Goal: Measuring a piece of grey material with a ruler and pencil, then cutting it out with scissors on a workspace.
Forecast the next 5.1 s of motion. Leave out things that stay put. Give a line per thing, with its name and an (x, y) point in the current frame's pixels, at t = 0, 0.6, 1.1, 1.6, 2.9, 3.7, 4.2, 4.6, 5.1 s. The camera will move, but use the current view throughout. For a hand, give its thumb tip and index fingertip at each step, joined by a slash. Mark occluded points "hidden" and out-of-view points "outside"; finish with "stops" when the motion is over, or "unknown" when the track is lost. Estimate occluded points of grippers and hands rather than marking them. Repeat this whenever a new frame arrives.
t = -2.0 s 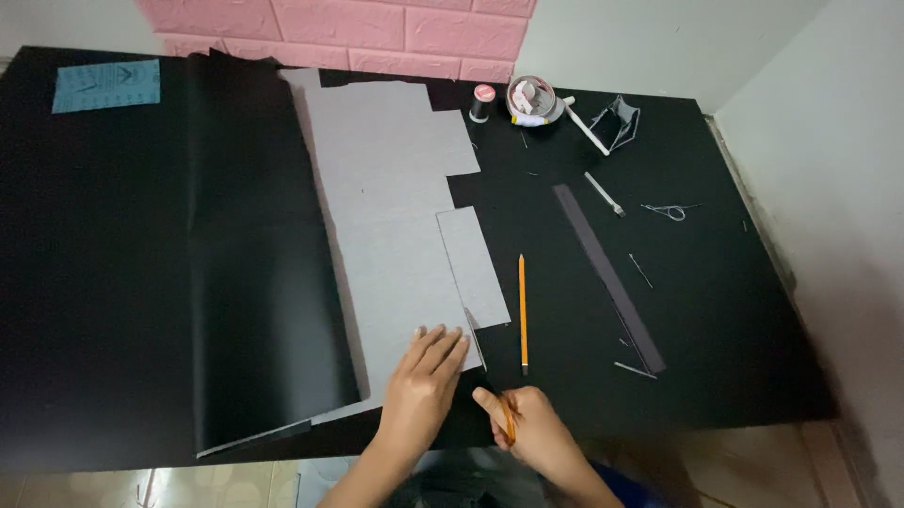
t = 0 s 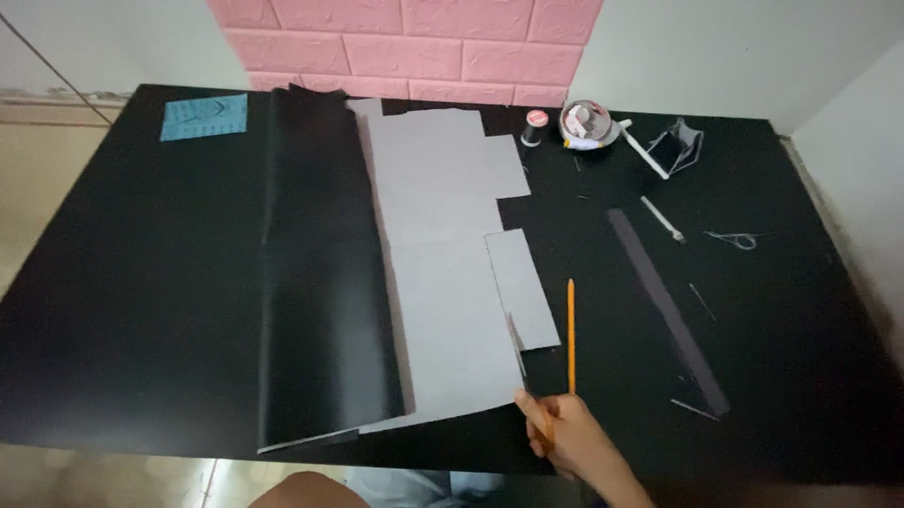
orange and black scissors: (527, 384) (514, 372) (517, 382) (518, 383) (520, 388) (510, 365) (511, 364) (513, 365) (508, 351)
right hand: (519, 391)/(530, 435) (510, 386)/(514, 423) (504, 393)/(520, 433) (506, 390)/(521, 433) (506, 399)/(521, 438) (497, 373)/(514, 415) (496, 376)/(511, 415) (493, 378)/(517, 416) (494, 361)/(501, 396)

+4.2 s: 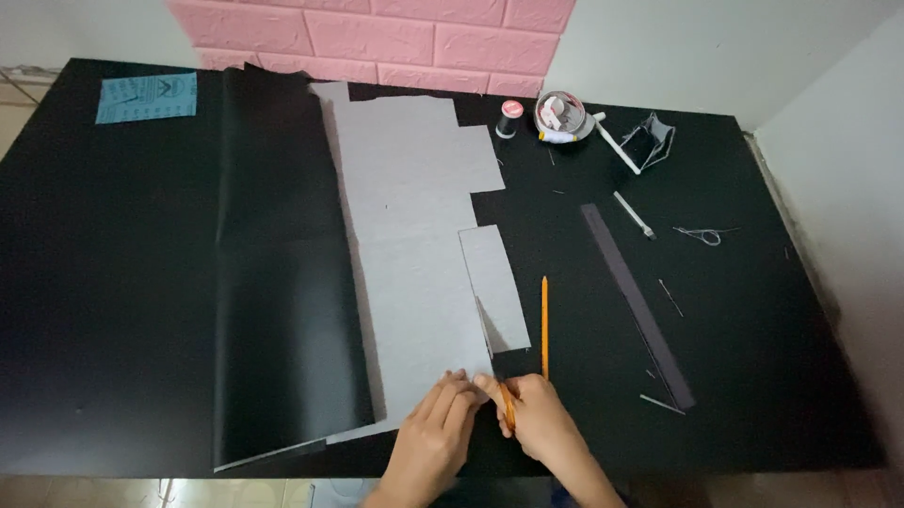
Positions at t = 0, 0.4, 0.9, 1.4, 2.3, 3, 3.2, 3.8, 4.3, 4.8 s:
orange and black scissors: (493, 363) (495, 363) (490, 349) (492, 346) (487, 331) (487, 331) (487, 332) (481, 313) (482, 320) (478, 308)
right hand: (478, 375)/(493, 415) (475, 377)/(499, 415) (476, 360)/(483, 395) (475, 358)/(490, 394) (470, 340)/(490, 385) (468, 338)/(492, 383) (468, 341)/(493, 380) (465, 323)/(482, 363) (461, 327)/(484, 366) (460, 315)/(479, 359)

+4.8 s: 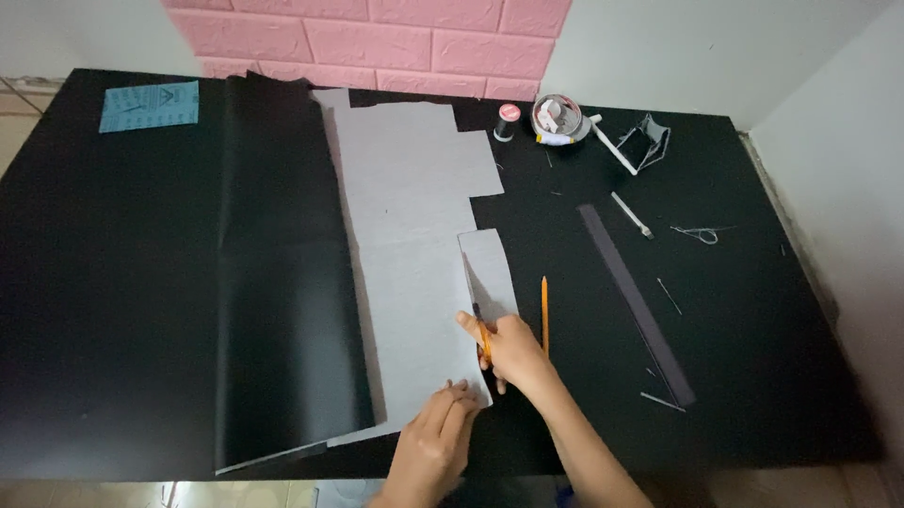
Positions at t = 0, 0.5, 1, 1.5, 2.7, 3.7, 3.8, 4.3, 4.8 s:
orange and black scissors: (476, 309) (474, 309) (471, 304) (471, 299) (469, 279) (584, 275) (581, 272) (559, 243) (537, 232)
small grey and black rectangular strip: (493, 286) (493, 286) (493, 286) (493, 286) (493, 286) (493, 286) (493, 286) (492, 253) (487, 234)
left hand: (474, 417)/(479, 403) (473, 414)/(475, 407) (473, 412)/(477, 406) (471, 419)/(479, 407) (475, 412)/(482, 405) (466, 413)/(448, 350) (482, 406)/(469, 338) (477, 345)/(479, 314) (473, 363)/(481, 339)
right hand: (458, 316)/(478, 360) (454, 315)/(479, 357) (452, 308)/(476, 354) (450, 307)/(475, 344) (448, 283)/(475, 325) (583, 296)/(605, 313) (588, 293)/(590, 307) (567, 253)/(586, 269) (544, 241)/(559, 254)

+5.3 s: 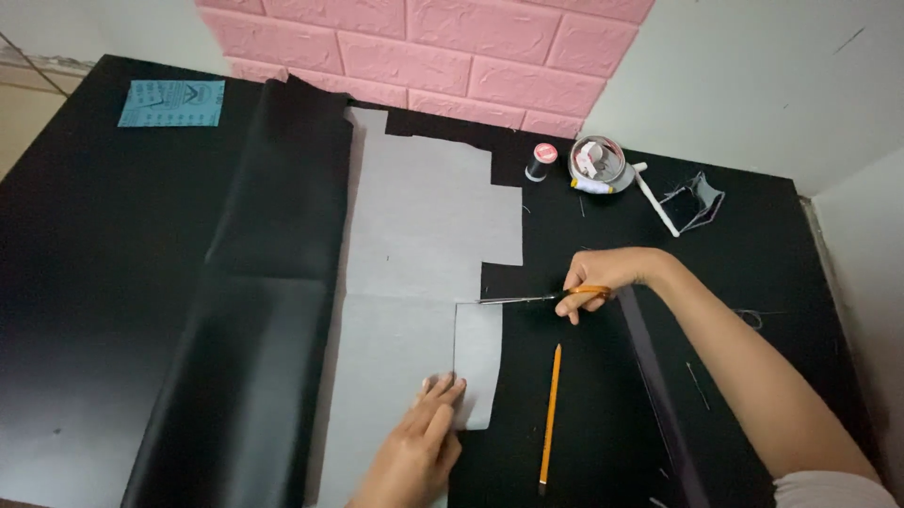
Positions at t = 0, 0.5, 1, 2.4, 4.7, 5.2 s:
orange and black scissors: (548, 296) (536, 294) (539, 295) (546, 297) (620, 399) (603, 384)
small grey and black rectangular strip: (477, 364) (481, 356) (479, 358) (477, 364) (497, 430) (497, 430)
left hand: (454, 441)/(467, 389) (458, 438)/(466, 380) (457, 435)/(467, 386) (461, 448)/(466, 419) (252, 403)/(288, 369) unknown
right hand: (558, 315)/(577, 323) (541, 313)/(569, 316) (543, 312)/(574, 313) (550, 309)/(585, 315) (613, 399)/(635, 414) (595, 385)/(614, 399)

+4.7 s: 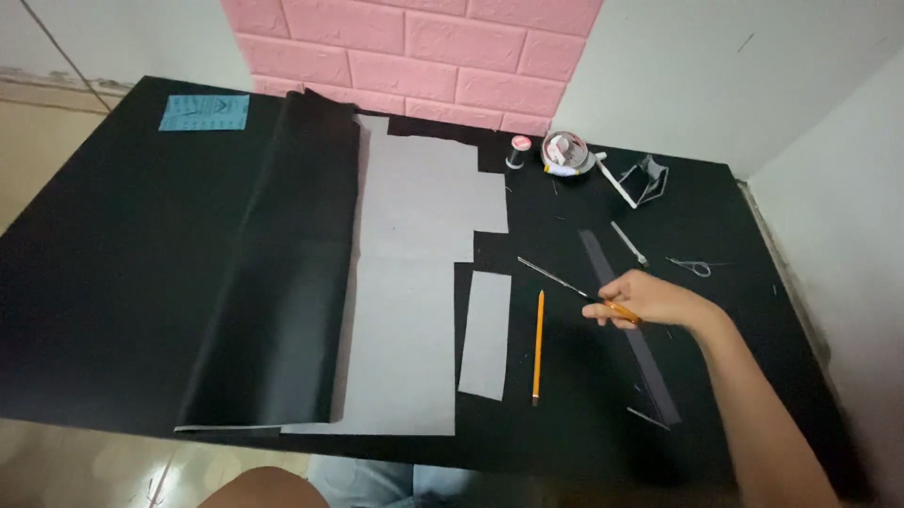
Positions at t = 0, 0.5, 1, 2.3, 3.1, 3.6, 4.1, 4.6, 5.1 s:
orange and black scissors: (585, 295) (570, 282) (566, 269) (550, 255) (549, 255) (551, 244) stops
small grey and black rectangular strip: (486, 334) (486, 334) (486, 334) (503, 323) (502, 320) (507, 306) (480, 276) (486, 266) (473, 252)
right hand: (583, 311)/(603, 326) (568, 299)/(584, 314) (558, 296)/(574, 311) (550, 275)/(565, 268) (572, 268)/(570, 260) (534, 279)/(529, 262) (529, 305)/(505, 280) (512, 283)/(507, 274) (507, 281)/(511, 295)

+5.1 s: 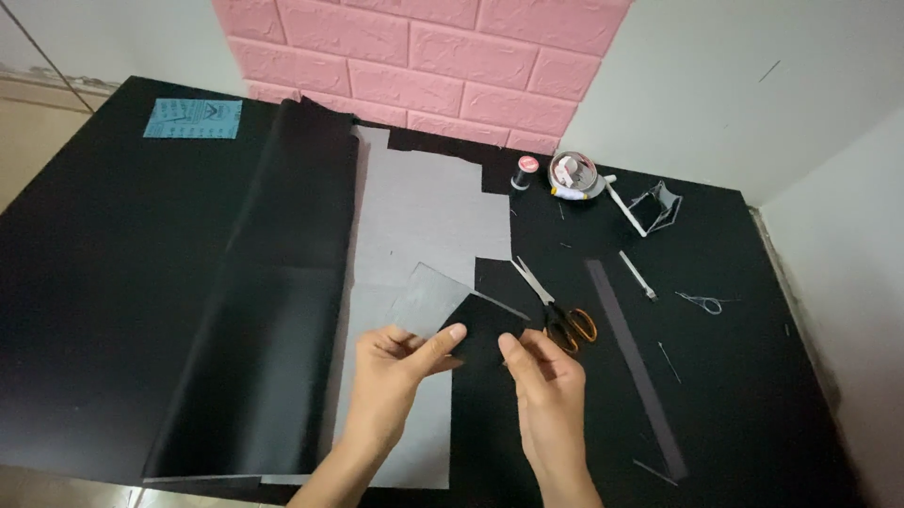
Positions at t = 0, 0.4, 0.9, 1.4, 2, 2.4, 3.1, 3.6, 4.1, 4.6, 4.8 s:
small grey and black rectangular strip: (468, 313) (465, 312) (481, 341) (476, 364) (480, 360) (479, 359) (475, 351) (467, 343) (474, 342) (494, 325) (494, 326)
left hand: (459, 330)/(427, 363) (458, 328)/(438, 356) (468, 341)/(469, 347) (441, 326)/(471, 352) (461, 346)/(474, 339) (458, 362)/(469, 349) (456, 357)/(468, 341) (446, 349)/(458, 347) (454, 350)/(462, 336) (471, 347)/(480, 332) (471, 349)/(481, 338)
right hand: (504, 338)/(507, 355) (500, 337)/(514, 372) (502, 343)/(491, 313) (510, 354)/(474, 342) (498, 340)/(490, 351) (503, 335)/(493, 342) (485, 350)/(483, 317) (498, 356)/(519, 283) (539, 333)/(510, 296) (511, 329)/(514, 352) (509, 330)/(520, 360)

